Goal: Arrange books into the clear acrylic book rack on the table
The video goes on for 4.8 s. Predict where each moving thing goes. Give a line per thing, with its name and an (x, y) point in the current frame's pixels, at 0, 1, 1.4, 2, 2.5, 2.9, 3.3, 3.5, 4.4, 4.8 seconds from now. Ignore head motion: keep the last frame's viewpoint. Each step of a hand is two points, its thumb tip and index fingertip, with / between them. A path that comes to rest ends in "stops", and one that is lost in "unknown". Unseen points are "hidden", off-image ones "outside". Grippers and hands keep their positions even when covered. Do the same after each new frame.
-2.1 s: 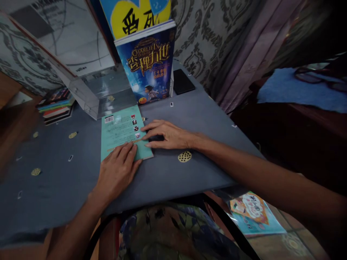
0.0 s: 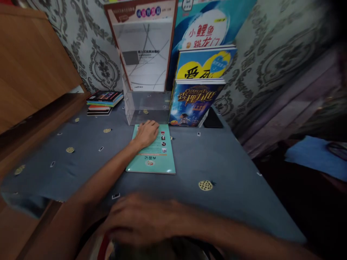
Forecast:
Journey to the West book with teal back cover: (151, 147) (154, 155) (151, 148) (150, 138) (150, 138) (151, 139) (151, 137) (150, 137) (150, 134) (150, 137)
left hand: (158, 128)/(159, 128) (140, 138)/(136, 137) (155, 173)/(161, 152) (158, 155)/(158, 140) (152, 134)/(154, 127) (140, 132)/(142, 125) (150, 145)/(151, 136) (160, 160)/(162, 143) (161, 143)/(154, 143) (162, 145)/(156, 146)

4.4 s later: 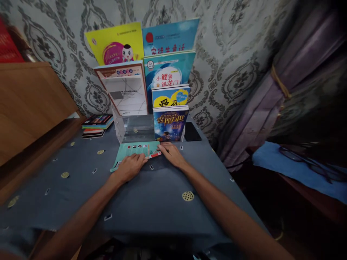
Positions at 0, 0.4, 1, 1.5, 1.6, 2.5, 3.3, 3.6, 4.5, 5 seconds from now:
Journey to the West book with teal back cover: (137, 154) (137, 157) (136, 146) (134, 146) (134, 148) (131, 151) (132, 171) (133, 172) (122, 174) (124, 173)
left hand: (147, 161)/(142, 162) (147, 163)/(143, 164) (122, 142)/(121, 151) (109, 131)/(114, 141) (108, 133)/(116, 140) (108, 138)/(119, 139) (127, 153)/(125, 150) (148, 174)/(144, 158) (143, 183)/(142, 174) (141, 180)/(142, 173)
right hand: (158, 146)/(155, 151) (159, 144)/(156, 153) (154, 149)/(153, 143) (146, 155)/(144, 155) (145, 156)/(144, 155) (141, 161)/(142, 159) (148, 154)/(147, 157) (148, 154)/(146, 157) (152, 164)/(147, 165) (152, 164)/(148, 165)

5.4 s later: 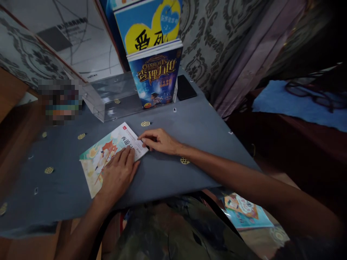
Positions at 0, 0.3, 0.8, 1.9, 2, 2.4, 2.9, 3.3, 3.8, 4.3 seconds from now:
Journey to the West book with teal back cover: (112, 156) (113, 156) (122, 146) (122, 141) (122, 140) (122, 140) (121, 140) (120, 141) (124, 141) (123, 142)
left hand: (137, 160)/(134, 150) (104, 154)/(102, 146) (110, 156)/(105, 152) (139, 162)/(138, 151) (138, 162)/(138, 151) (136, 160)/(139, 152) (137, 162)/(139, 153) (130, 158)/(135, 150) (114, 132)/(111, 124) (113, 133)/(110, 124)
right hand: (142, 141)/(137, 143) (140, 150)/(138, 155) (138, 133)/(134, 128) (141, 140)/(135, 133) (143, 143)/(136, 139) (145, 149)/(139, 150) (150, 163)/(141, 163) (139, 161)/(133, 154) (127, 130)/(128, 119) (129, 146)/(130, 131)

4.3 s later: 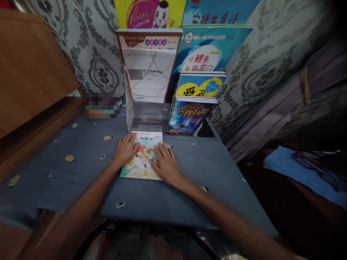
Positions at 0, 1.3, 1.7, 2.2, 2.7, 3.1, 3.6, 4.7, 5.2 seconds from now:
Journey to the West book with teal back cover: (144, 154) (149, 150) (152, 142) (154, 144) (154, 144) (154, 145) (151, 146) (146, 163) (146, 157)
left hand: (138, 143)/(136, 135) (133, 130)/(133, 128) (131, 117)/(142, 122) (133, 126)/(141, 134) (134, 129)/(138, 137) (140, 135)/(139, 136) (128, 135)/(132, 138) (137, 136)/(135, 143) (137, 138)/(131, 142)
right hand: (150, 160)/(153, 147) (166, 142)/(161, 141) (178, 130)/(167, 135) (178, 136)/(167, 135) (178, 137)/(167, 135) (178, 137)/(166, 135) (180, 140)/(165, 138) (172, 145)/(159, 150) (163, 154)/(154, 154)

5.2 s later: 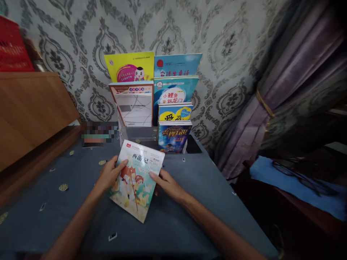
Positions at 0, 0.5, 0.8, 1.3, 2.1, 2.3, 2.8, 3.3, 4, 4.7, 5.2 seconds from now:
Journey to the West book with teal back cover: (137, 178) (139, 162) (140, 160) (140, 159) (141, 163) (141, 161) (140, 164) (139, 160) (134, 135) (132, 93) (132, 96)
left hand: (128, 161)/(123, 165) (123, 151)/(121, 158) (129, 160)/(129, 152) (131, 167)/(131, 160) (128, 167)/(133, 166) (127, 167)/(132, 164) (126, 171)/(131, 163) (126, 166)/(129, 157) (122, 141)/(122, 135) (118, 103)/(117, 97) (120, 106)/(119, 101)
right hand: (149, 173)/(144, 174) (152, 154)/(150, 151) (153, 156)/(151, 152) (153, 163)/(151, 159) (155, 162)/(151, 163) (153, 163)/(150, 162) (155, 173)/(153, 168) (155, 165)/(153, 164) (149, 140)/(147, 139) (149, 100)/(148, 88) (150, 102)/(148, 94)

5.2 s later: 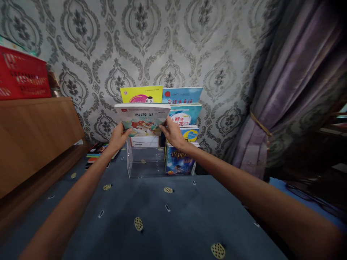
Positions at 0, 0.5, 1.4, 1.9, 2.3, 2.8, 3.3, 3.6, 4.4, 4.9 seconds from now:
Journey to the West book with teal back cover: (143, 121) (144, 122) (144, 127) (144, 130) (144, 130) (145, 130) (144, 129) (142, 129) (142, 129) (145, 129)
left hand: (131, 129)/(130, 125) (132, 130)/(132, 125) (132, 132)/(129, 127) (130, 133)/(129, 130) (130, 133)/(130, 131) (132, 130)/(129, 128) (135, 120)/(133, 115) (134, 121)/(133, 118) (128, 132)/(128, 125) (123, 152)/(127, 146)
right hand: (160, 127)/(158, 119) (161, 124)/(160, 122) (164, 118)/(161, 109) (164, 118)/(158, 108) (165, 121)/(160, 113) (164, 123)/(159, 116) (167, 109)/(161, 105) (167, 111)/(162, 108) (165, 121)/(158, 113) (156, 175)/(149, 171)

